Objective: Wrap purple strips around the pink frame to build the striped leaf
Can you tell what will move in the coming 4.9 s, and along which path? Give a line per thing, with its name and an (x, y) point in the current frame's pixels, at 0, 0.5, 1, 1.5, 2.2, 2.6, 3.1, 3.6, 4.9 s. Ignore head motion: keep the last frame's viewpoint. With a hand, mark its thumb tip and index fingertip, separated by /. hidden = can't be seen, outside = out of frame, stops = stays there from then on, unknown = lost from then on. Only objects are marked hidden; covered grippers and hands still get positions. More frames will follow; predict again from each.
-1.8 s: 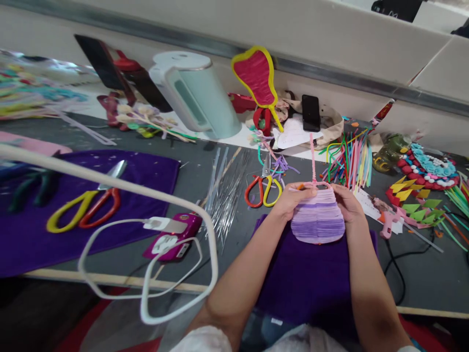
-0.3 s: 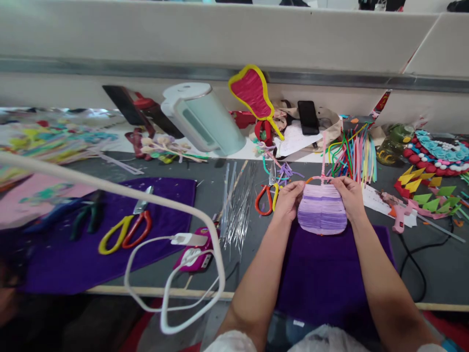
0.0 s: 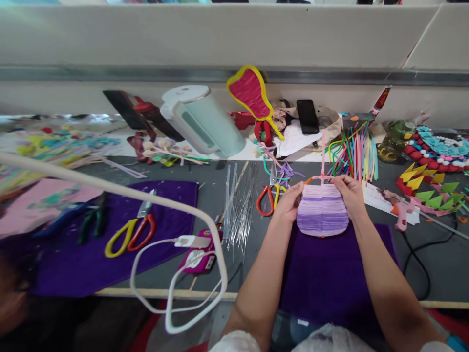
right hand: (335, 179)/(334, 184) (326, 183)/(326, 188) (326, 184)/(325, 187) (335, 179)/(332, 185) (324, 191)/(321, 194) (331, 185)/(327, 189) (337, 180)/(332, 185) (330, 185)/(327, 189) (337, 179)/(334, 184)

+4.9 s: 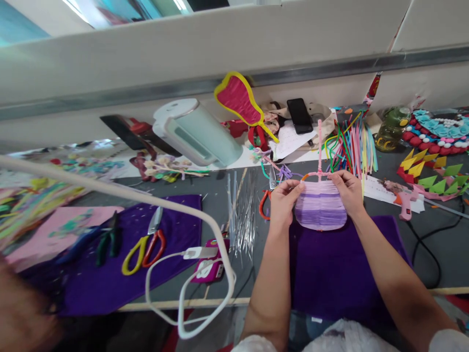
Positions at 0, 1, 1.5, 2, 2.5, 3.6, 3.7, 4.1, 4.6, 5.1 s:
purple striped pipe-cleaner leaf with pink stem: (320, 203) (318, 207) (319, 208) (315, 209) (317, 213) (319, 195) (319, 192) (322, 188) (324, 191) (322, 192)
left hand: (304, 185)/(300, 185) (308, 185)/(305, 184) (311, 186)/(312, 184) (309, 187)/(308, 183) (315, 191)/(316, 185) (303, 182)/(309, 182) (302, 181)/(308, 181) (316, 191)/(315, 184) (307, 185)/(313, 182) (282, 181)/(306, 175)
right hand: (333, 175)/(331, 180) (328, 182)/(328, 182) (328, 182)/(331, 183) (328, 189)/(332, 187) (324, 189)/(328, 187) (327, 193)/(325, 188) (328, 191)/(327, 185) (333, 189)/(330, 182) (335, 188)/(332, 185) (339, 199)/(335, 188)

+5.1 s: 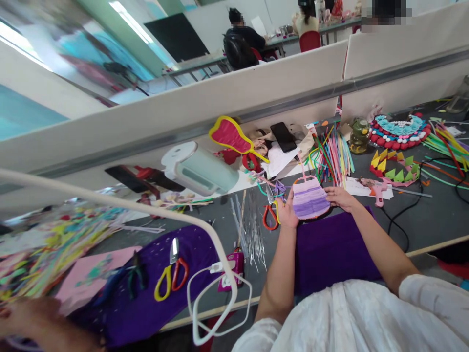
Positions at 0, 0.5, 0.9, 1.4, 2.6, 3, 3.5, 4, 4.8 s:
pale lilac pipe cleaner: hidden hidden hidden hidden hidden hidden (323, 159) (295, 202) (314, 218)
left hand: (277, 195)/(296, 186) (287, 194)/(301, 187) (283, 194)/(297, 185) (282, 194)/(298, 185) (284, 194)/(301, 187) (294, 193)/(304, 188) (297, 194)/(297, 190) (282, 187)/(286, 185) (294, 198)/(303, 199)
right hand: (325, 200)/(321, 192) (323, 193)/(320, 191) (344, 170)/(343, 170) (349, 171)/(349, 166) (341, 177)/(338, 178) (339, 179)/(340, 183) (328, 189)/(333, 193) (318, 223)/(318, 224) (316, 190)/(315, 186)

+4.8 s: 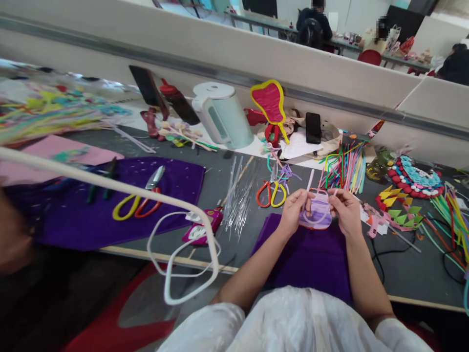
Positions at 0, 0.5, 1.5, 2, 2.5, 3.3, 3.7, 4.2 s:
pale lilac pipe cleaner: (315, 221) (314, 222) (288, 197) (301, 201) (307, 185) (308, 199) (259, 191) (249, 198)
left hand: (307, 192)/(312, 198) (311, 202)/(313, 212) (298, 202)/(295, 191) (300, 201)/(302, 192) (306, 194)/(308, 192) (308, 213)/(303, 219) (267, 206)/(269, 206) (256, 211)/(258, 209)
right hand: (331, 197)/(330, 192) (323, 191)/(321, 191) (299, 188)/(301, 191) (299, 190)/(302, 195) (301, 193)/(305, 198) (330, 179)/(319, 186) (277, 195)/(277, 193) (272, 198)/(277, 184)

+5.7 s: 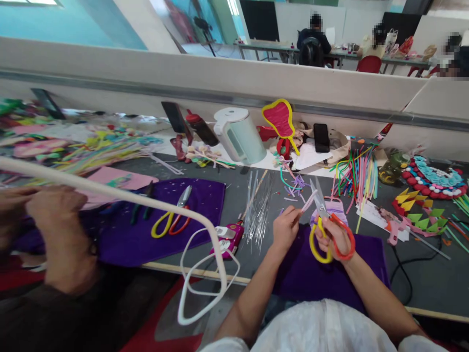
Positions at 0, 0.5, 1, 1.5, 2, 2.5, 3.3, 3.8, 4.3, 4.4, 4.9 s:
pale lilac pipe cleaner: (307, 204) (266, 196) (285, 192) (333, 194) (334, 187) (322, 185) (314, 184) (328, 190) (332, 204) (334, 205) (328, 207)
pale lilac pipe cleaner: hidden hidden hidden hidden hidden hidden hidden (360, 177) (352, 198) stops
scissors with red and yellow handles: (327, 225) (292, 205) (288, 204) stops
left hand: (300, 214)/(305, 214) (276, 213)/(276, 210) (289, 209)/(288, 207) (331, 209)/(329, 214) (337, 195)/(339, 197) (327, 193)/(330, 198) (323, 191)/(325, 195) (333, 203)/(338, 208) (340, 220)/(335, 227) (341, 221)/(337, 228) (339, 224)/(338, 230)
right hand: (325, 215)/(318, 219) (293, 212)/(294, 197) unknown

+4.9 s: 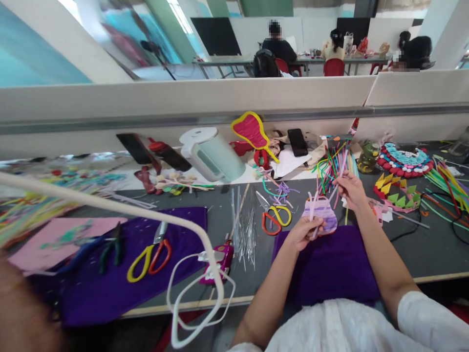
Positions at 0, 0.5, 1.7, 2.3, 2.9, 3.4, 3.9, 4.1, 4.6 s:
pale lilac pipe cleaner: (312, 206) (301, 202) (287, 205) (277, 207) (231, 219) (242, 212) (257, 206) (258, 205) (270, 205)
pale lilac pipe cleaner: (333, 194) (316, 198) (300, 194) (284, 195) (239, 213) (248, 205) (262, 198) (264, 197) (276, 199)
scissors with red and yellow handles: (273, 214) (273, 214) (273, 214) (273, 214) (270, 215) (281, 216) (294, 228) (297, 230) (299, 224)
left hand: (324, 219)/(325, 226) (315, 214)/(317, 222) (300, 215)/(304, 216) (294, 220)/(296, 217) (255, 223)/(257, 222) (259, 219)/(260, 217) (268, 214)/(269, 213) (269, 214)/(271, 214) (274, 218)/(277, 217)
right hand: (337, 179)/(339, 177) (326, 198)/(316, 197) (309, 205)/(300, 205) (295, 207)/(285, 206) (275, 225)/(273, 214) (281, 222)/(279, 213) (291, 229)/(286, 223) (297, 220)/(287, 229) (297, 212)/(289, 221)

